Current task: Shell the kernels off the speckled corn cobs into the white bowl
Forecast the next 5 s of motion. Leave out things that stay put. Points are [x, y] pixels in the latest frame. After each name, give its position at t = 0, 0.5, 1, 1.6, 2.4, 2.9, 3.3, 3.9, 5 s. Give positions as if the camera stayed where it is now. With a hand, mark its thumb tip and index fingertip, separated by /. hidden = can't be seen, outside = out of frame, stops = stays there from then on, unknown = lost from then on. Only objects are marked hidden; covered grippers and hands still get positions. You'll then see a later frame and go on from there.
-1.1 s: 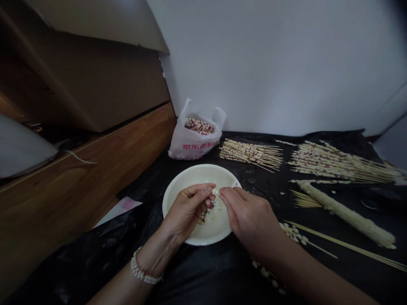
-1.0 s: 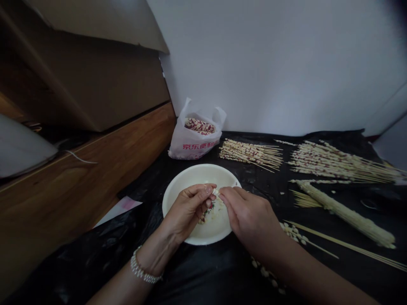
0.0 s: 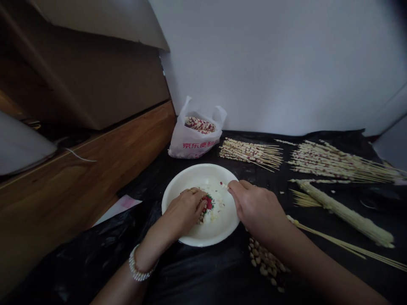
bamboo skewer threaded with corn kernels: [228, 186] [228, 188] [228, 187] [228, 186] [224, 187] [219, 190] [219, 191] [219, 191] [222, 187]
handful of speckled corn kernels: [201, 217] [206, 221] [197, 210] [184, 195] [205, 194] [201, 196] [201, 198] [201, 198] [205, 195]
left hand: [209, 201]/[211, 204] [225, 232]/[213, 231] [231, 267]/[208, 245] [197, 178]/[187, 187] [205, 192]/[212, 178] [202, 187]/[206, 180] [205, 188]/[207, 183] [205, 189]/[204, 183] [208, 198]/[210, 181]
right hand: [237, 193]/[232, 195] [237, 196]/[233, 198] [238, 194]/[232, 196] [237, 193]/[232, 195] [237, 196]/[231, 197] [235, 195]/[228, 202] [235, 196]/[228, 204] [236, 197]/[227, 205] [234, 192]/[225, 191]

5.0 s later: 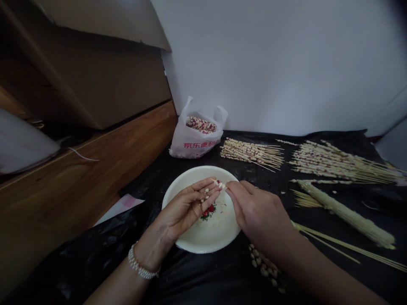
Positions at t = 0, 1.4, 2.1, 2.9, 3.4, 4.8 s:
bamboo skewer threaded with corn kernels: [223, 186] [220, 189] [221, 189] [223, 181] [198, 203] [236, 178]
handful of speckled corn kernels: [206, 194] [204, 195] [205, 197] [182, 186] hidden [200, 187]
left hand: [210, 198]/[212, 180] [205, 185]/[208, 180] [211, 186]/[214, 182] [179, 171]/[183, 166] [168, 171]/[170, 173] [200, 169]/[210, 170]
right hand: [235, 192]/[226, 190] [237, 197]/[228, 202] [229, 195]/[221, 187] [242, 191]/[248, 196] [218, 223]/[218, 235] [244, 190]/[241, 168]

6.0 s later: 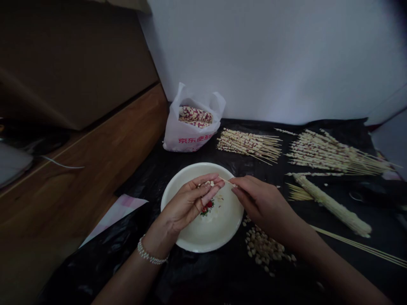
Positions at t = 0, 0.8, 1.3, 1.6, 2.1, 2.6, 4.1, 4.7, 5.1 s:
bamboo skewer threaded with corn kernels: [232, 184] [227, 188] [226, 189] [228, 185] [226, 189] [226, 190] stops
handful of speckled corn kernels: [209, 184] [213, 190] [212, 194] [213, 186] [213, 190] stops
left hand: [212, 186]/[216, 176] [217, 185]/[220, 179] [215, 186]/[214, 180] [213, 187]/[212, 180] stops
right hand: [234, 190]/[226, 189] [237, 196]/[233, 200] [238, 197]/[232, 200] [239, 194]/[232, 193] [237, 197]/[229, 195] [237, 197]/[228, 194] [238, 197]/[228, 193] [237, 198]/[228, 193] [241, 199]/[227, 191]

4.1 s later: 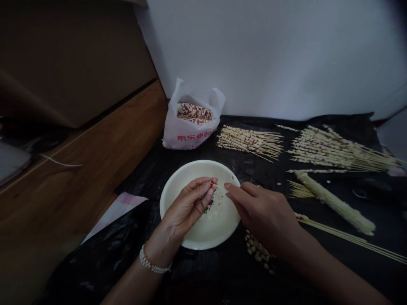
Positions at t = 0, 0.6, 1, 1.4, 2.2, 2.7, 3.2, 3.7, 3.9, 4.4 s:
left hand: [212, 184]/[208, 180] [212, 186]/[207, 180] [213, 187]/[208, 179] [215, 186]/[212, 177] [219, 189]/[216, 186] [211, 201]/[217, 178] [215, 189]/[217, 178] [213, 185]/[212, 179] [214, 186]/[211, 180] [212, 182]/[211, 180]
right hand: [236, 195]/[226, 190] [235, 196]/[226, 190] [240, 196]/[226, 188] [239, 198]/[225, 187] [233, 199]/[224, 186] [238, 191]/[229, 179] [236, 193]/[226, 182] [234, 195]/[226, 184] stops

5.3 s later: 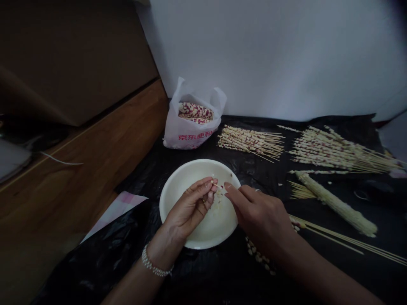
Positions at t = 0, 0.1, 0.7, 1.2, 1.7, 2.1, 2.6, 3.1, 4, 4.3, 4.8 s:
bamboo skewer threaded with corn kernels: [222, 188] [222, 188] [222, 188] [221, 188] [226, 182] [223, 188] [222, 189] [222, 189] [221, 190] [222, 188] [228, 175]
handful of speckled corn kernels: [209, 194] [209, 194] [212, 193] [213, 196] [217, 183] [215, 186] [212, 190] [212, 192] [213, 194] [214, 194] hidden
left hand: [212, 185]/[209, 179] [213, 185]/[210, 180] [217, 184]/[215, 181] [220, 187]/[217, 184] [217, 190]/[218, 178] [213, 185]/[212, 174] [216, 184]/[213, 177] [217, 186]/[214, 177] [217, 186]/[216, 182] [218, 185]/[219, 183] [218, 197]/[232, 190]
right hand: [238, 197]/[226, 186] [237, 198]/[225, 186] [235, 197]/[225, 184] [234, 198]/[225, 185] [235, 191]/[229, 180] [237, 196]/[225, 187] [239, 198]/[226, 186] [240, 199]/[226, 188] [235, 199]/[224, 186] [235, 196]/[225, 186] [237, 184]/[232, 176]

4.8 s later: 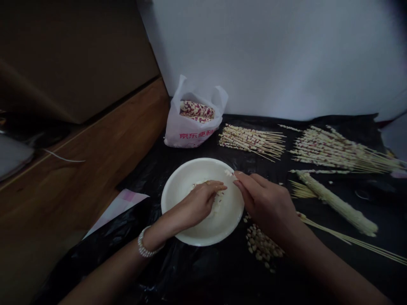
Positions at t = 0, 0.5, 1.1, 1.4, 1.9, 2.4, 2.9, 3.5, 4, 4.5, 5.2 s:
bamboo skewer threaded with corn kernels: [230, 174] [233, 179] [232, 179] [233, 180] [236, 178] [231, 185] [224, 185] stops
handful of speckled corn kernels: hidden hidden hidden hidden [201, 187] [209, 189] [207, 193] [207, 195] stops
left hand: [219, 196]/[233, 189] [228, 207]/[231, 209] [227, 254]/[215, 233] [225, 237]/[212, 234] [199, 177]/[203, 171] [211, 179]/[213, 173] [212, 175]/[212, 176] [212, 179]/[212, 174] [215, 182]/[216, 175] [216, 183]/[214, 176] [216, 181]/[214, 178]
right hand: [238, 183]/[233, 175] [239, 185]/[234, 177] [241, 188]/[235, 176] [241, 188]/[234, 176] [240, 184]/[237, 177] [235, 189]/[232, 190] [233, 192]/[228, 195] [234, 192]/[229, 196] [234, 192]/[229, 192] stops

